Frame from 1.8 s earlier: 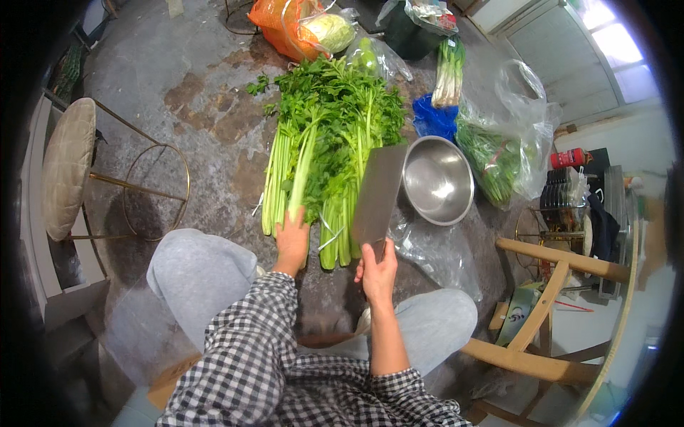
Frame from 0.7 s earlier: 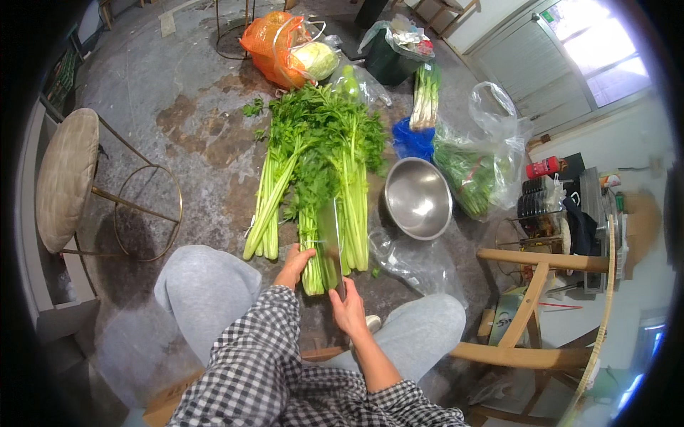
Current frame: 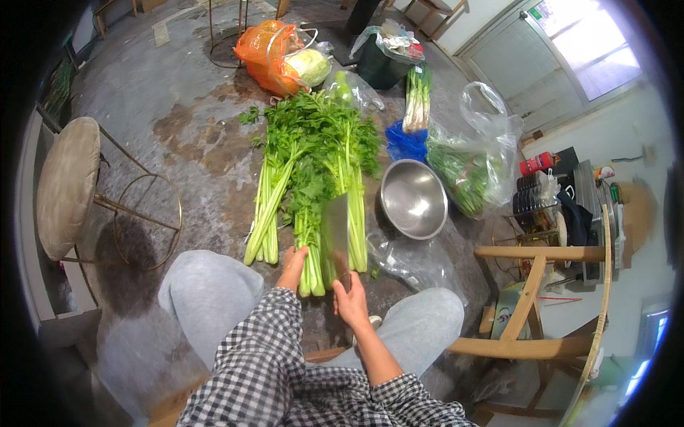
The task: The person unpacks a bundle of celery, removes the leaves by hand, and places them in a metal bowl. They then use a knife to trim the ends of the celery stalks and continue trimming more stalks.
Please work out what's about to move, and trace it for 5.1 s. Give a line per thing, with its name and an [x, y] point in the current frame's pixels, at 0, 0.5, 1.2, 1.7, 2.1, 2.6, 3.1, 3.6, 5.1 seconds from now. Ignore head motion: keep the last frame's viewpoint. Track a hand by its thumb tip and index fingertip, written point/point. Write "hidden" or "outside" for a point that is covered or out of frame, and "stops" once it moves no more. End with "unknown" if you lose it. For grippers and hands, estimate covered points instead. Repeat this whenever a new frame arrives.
steel cleaver: [338, 240] [395, 217] [390, 184] [356, 189] [296, 187] [420, 149] [439, 160] [331, 183] [352, 228]
large bundle of leafy celery: [318, 190] [329, 190] [321, 184] [334, 172] [292, 194] [303, 184] stops
slender celery stalk: [275, 200] [275, 200] hidden hidden hidden [290, 236] [318, 189] [351, 179] [510, 182]
left hand: [304, 247]/[304, 248] [303, 233]/[288, 213] [278, 211]/[255, 206] [276, 219]/[257, 225] [281, 250]/[288, 255] [335, 262]/[334, 254] [359, 214]/[355, 199] [348, 190]/[346, 184] [515, 205]/[501, 180]
right hand: [336, 281]/[340, 274] [387, 258]/[390, 255] [399, 220]/[402, 217] [359, 214]/[360, 209] [325, 213]/[320, 202] [424, 193]/[424, 187] [434, 220]/[443, 205] [368, 257]/[388, 221] [440, 197]/[443, 166]

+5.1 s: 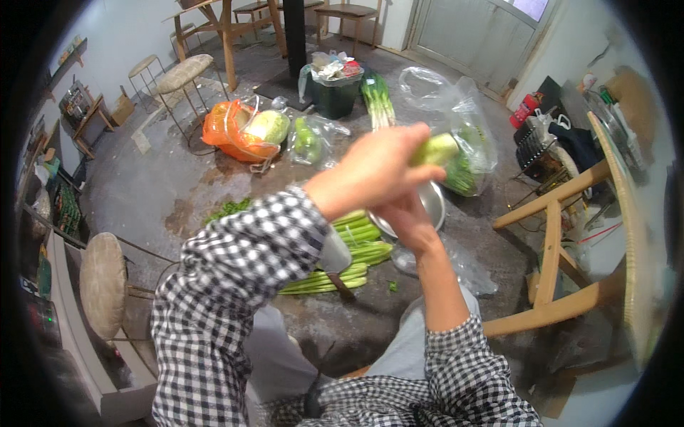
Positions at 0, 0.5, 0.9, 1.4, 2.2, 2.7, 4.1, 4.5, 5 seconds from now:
slender celery stalk: [427, 153] [393, 156] [386, 175] [391, 170] [391, 163] [383, 173] [386, 168] [386, 169] [378, 164]
left hand: [437, 172]/[416, 155] [348, 197]/[349, 176] [348, 198]/[346, 186] [351, 211]/[354, 205] [321, 184]/[329, 174] [332, 192]/[331, 185] [300, 182]/[305, 183] [243, 162]/[250, 156] [305, 171]/[298, 161]
right hand: [372, 199]/[373, 169] [477, 180]/[467, 172] [457, 177]/[450, 173] [449, 169]/[445, 166] [469, 167]/[463, 164] [463, 166]/[456, 164] [468, 166]/[461, 165] [471, 168]/[466, 170] [467, 169]/[461, 171]

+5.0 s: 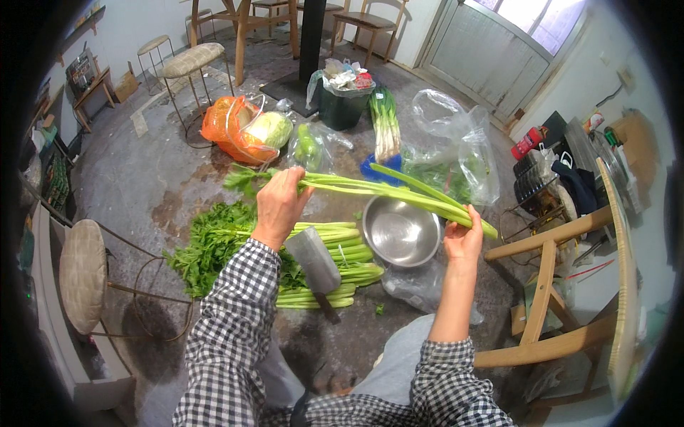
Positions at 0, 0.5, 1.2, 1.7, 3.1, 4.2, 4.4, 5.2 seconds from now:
slender celery stalk: [385, 190] [403, 196] [417, 207] [422, 240] [415, 245] [430, 248] [432, 244] [422, 231]
left hand: [307, 188]/[302, 176] [322, 214]/[318, 209] [307, 209]/[312, 201] [337, 211]/[345, 208] [321, 212]/[327, 206] [355, 248]/[357, 258] [335, 245]/[340, 254] [301, 210]/[308, 210]
right hand: [473, 205]/[466, 206] [493, 206]/[486, 205] [507, 218]/[498, 209] [487, 228]/[472, 224] [519, 213]/[506, 220] [529, 217]/[513, 228] [535, 224]/[519, 231] [517, 226]/[502, 227]

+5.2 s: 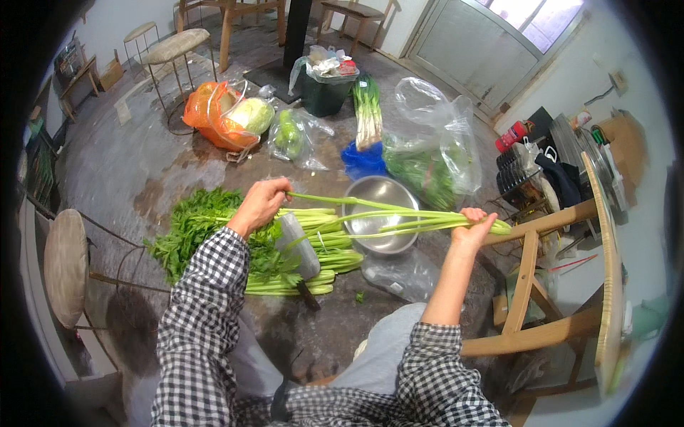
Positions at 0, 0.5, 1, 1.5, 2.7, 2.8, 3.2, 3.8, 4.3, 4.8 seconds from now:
slender celery stalk: [401, 217] [415, 207] [413, 204] [448, 221] [506, 250] [504, 253] [473, 227] [319, 193] [228, 173] [199, 237]
clear plastic bag: [404, 278] [404, 278] [404, 278] [404, 278] [404, 278] [404, 278] [394, 159] [256, 221] [213, 194] [126, 226]
handful of celery leaves: [273, 230] [276, 242] [280, 204] hidden [378, 222] stops
left hand: [279, 194]/[287, 194] [292, 227]/[303, 220] [286, 188]/[278, 181] [270, 186]/[265, 193] [399, 277]/[400, 278] [415, 271]/[418, 271] [404, 171]/[393, 171] [221, 183]/[213, 156] [170, 139]/[160, 135] [200, 282]/[192, 266]
right hand: [499, 214]/[483, 215] [508, 225]/[494, 223] [506, 231]/[490, 228] [521, 222]/[503, 221] [523, 222]/[510, 234] [523, 223]/[510, 234] [470, 214]/[468, 214] [304, 230]/[297, 216] [232, 196]/[241, 183] [140, 198]/[139, 209]

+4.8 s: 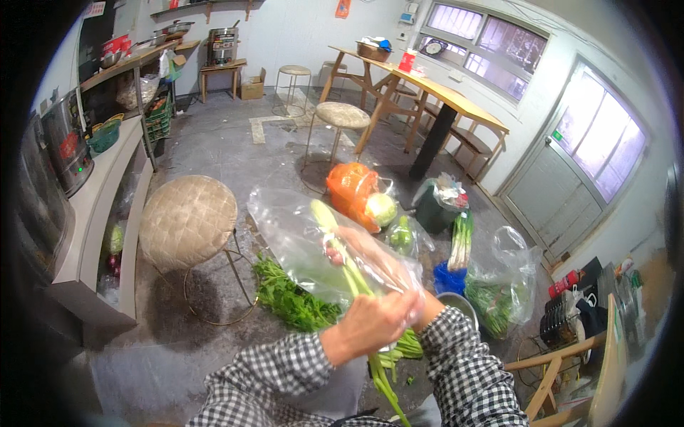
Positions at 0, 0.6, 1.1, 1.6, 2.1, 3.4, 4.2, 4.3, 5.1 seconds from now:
steel cleaver: [382, 327] [382, 327] [382, 327] [372, 330] [389, 340] [419, 323] [412, 329] [416, 327] [425, 315]
slender celery stalk: [358, 283] [198, 264] [229, 276] stops
thick celery stalk: hidden hidden hidden hidden hidden [381, 306] [374, 306] [374, 308] [453, 299]
clear plastic bag: [321, 246] [182, 206] [208, 230] stops
left hand: [415, 306]/[412, 297] [184, 231]/[189, 227] [211, 263]/[193, 220] [398, 307]/[405, 295] [383, 286]/[383, 287] [415, 321]/[420, 317] [406, 326]/[402, 317] [406, 328]/[404, 319] [503, 319]/[508, 296]
right hand: [332, 233]/[322, 238] [191, 247]/[187, 224] [371, 262]/[364, 259] [361, 358]/[374, 355] [371, 363]/[378, 369] [405, 359]/[414, 362] [397, 362]/[405, 365] [399, 356]/[404, 361] [474, 298]/[469, 284]

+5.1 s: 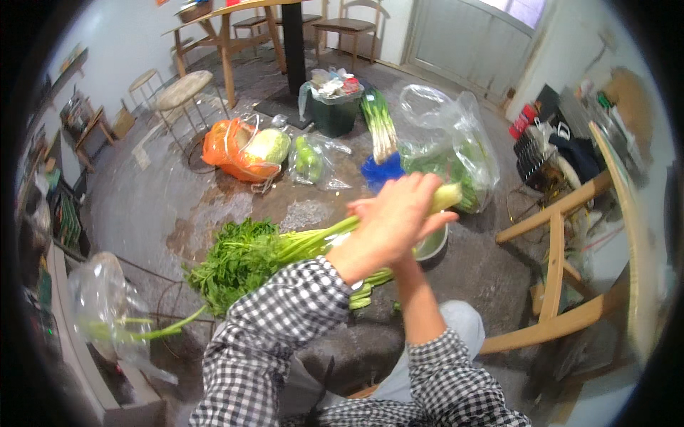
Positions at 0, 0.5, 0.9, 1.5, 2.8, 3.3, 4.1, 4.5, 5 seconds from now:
thick celery stalk: [353, 224] [404, 199] [396, 208] [414, 209] [418, 205] [414, 204] [428, 216] stops
left hand: [444, 220]/[435, 182] [377, 239]/[378, 231] [368, 236]/[365, 218] [394, 255]/[409, 249] [379, 232]/[384, 237] [383, 239]/[391, 247] [366, 221]/[361, 213] [357, 228]/[365, 214] [353, 223]/[363, 222]
right hand: [385, 208]/[372, 189] [466, 189]/[457, 185] [438, 190]/[427, 190] [433, 199]/[426, 194] [438, 193]/[433, 193] [454, 187]/[447, 185] [481, 197]/[468, 209] stops

